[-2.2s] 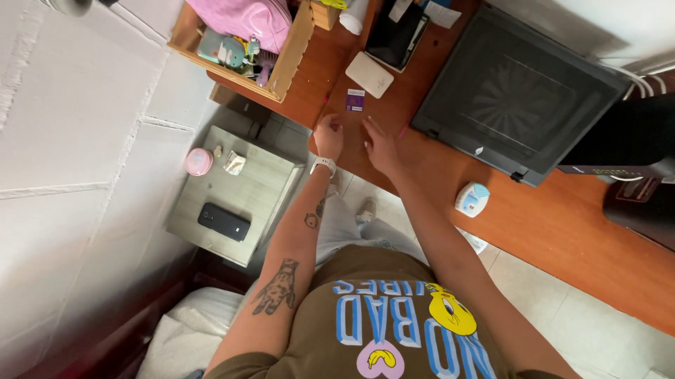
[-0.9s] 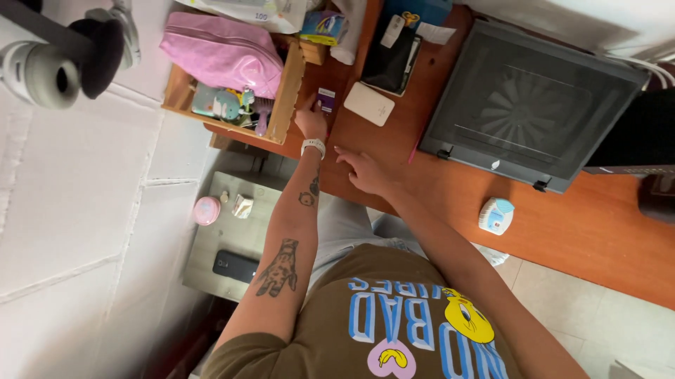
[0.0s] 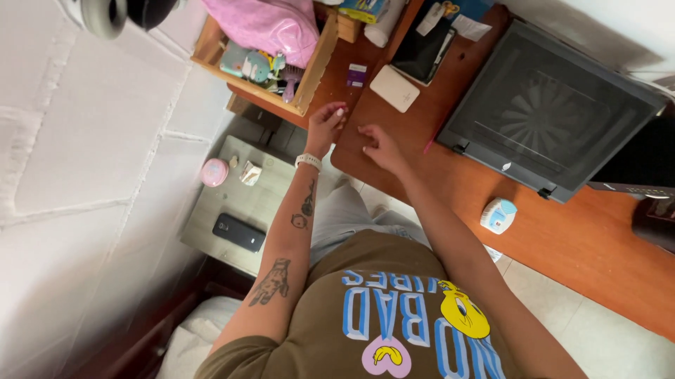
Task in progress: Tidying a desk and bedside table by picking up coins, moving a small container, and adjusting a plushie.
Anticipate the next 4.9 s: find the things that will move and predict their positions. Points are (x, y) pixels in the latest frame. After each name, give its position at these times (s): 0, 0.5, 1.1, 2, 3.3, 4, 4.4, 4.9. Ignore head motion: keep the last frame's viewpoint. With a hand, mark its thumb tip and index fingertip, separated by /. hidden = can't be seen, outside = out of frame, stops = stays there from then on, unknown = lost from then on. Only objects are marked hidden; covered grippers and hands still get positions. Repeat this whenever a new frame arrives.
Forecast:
flat white rectangular case: (394, 88) (394, 88) (394, 88) (345, 89) (379, 30) (393, 35) (396, 28) (396, 28)
thin pink pen: (429, 144) (429, 144) (429, 144) (429, 144) (429, 144) (429, 144) (408, 140) (416, 135)
tiny red trinket: (344, 112) (328, 125) (327, 113) hidden (331, 90) stops
left hand: (342, 109)/(344, 101) (335, 121)/(338, 110) (332, 110)/(328, 102) (333, 90)/(329, 83) (380, 56)/(382, 33) (394, 59)/(400, 36) (388, 127)/(388, 122) (378, 139)/(379, 132)
right hand: (363, 148)/(360, 127) (345, 128)/(343, 108) (380, 151)/(379, 134) (346, 116)/(373, 96) (375, 63)/(388, 44) (396, 118)/(401, 112) (380, 152)/(405, 135) (385, 145)/(416, 129)

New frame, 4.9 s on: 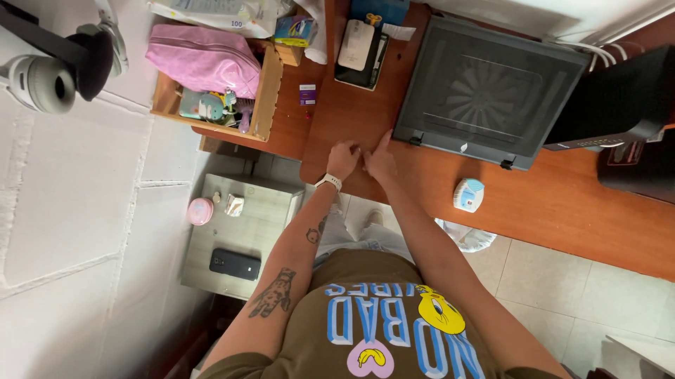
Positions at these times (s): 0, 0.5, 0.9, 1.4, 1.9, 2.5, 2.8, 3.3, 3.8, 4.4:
thin pink pen: (390, 137) (389, 137) (385, 133) (366, 117) (311, 125) (299, 109) (283, 109) stops
small blue and white container: (468, 195) (468, 195) (468, 195) (468, 195) (468, 195) (468, 195) (468, 195) (451, 185) (304, 126) (239, 84)
left hand: (360, 147)/(359, 141) (363, 144)/(364, 139) (370, 141)/(372, 137) (364, 142)/(363, 138) (305, 141)/(304, 137) (298, 117)/(296, 112) (329, 114)/(326, 107) (386, 141)/(386, 137) (288, 140)/(284, 135) (265, 144)/(257, 126)
right hand: (367, 152)/(393, 131) (364, 149)/(391, 130) (360, 153)/(382, 135) (348, 163)/(363, 141) (311, 172)/(308, 148) (320, 174)/(315, 148) (378, 147)/(380, 136) (431, 188)/(466, 184) (300, 130)/(334, 109) (256, 84)/(262, 68)

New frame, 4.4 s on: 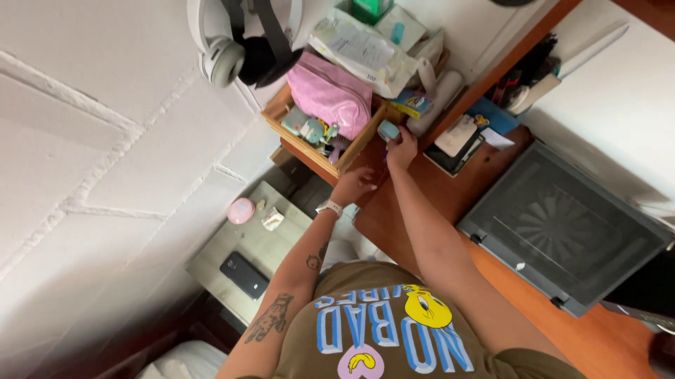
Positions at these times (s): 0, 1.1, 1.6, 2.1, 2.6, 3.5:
small blue and white container: (389, 132) (422, 127) stops
black laptop cooling pad: (559, 226) (559, 226) (559, 226) (559, 226) (579, 213) (583, 192)
left hand: (377, 188)/(375, 170) (475, 278)/(480, 275) (488, 311)/(482, 287) (470, 253)/(454, 215) (480, 222)/(471, 195) (493, 227)/(482, 195)
right hand: (390, 135)/(401, 126) (495, 289)/(504, 285) (503, 373)/(521, 375) (519, 316)/(559, 325) (544, 280)/(582, 292) (545, 278)/(583, 286)

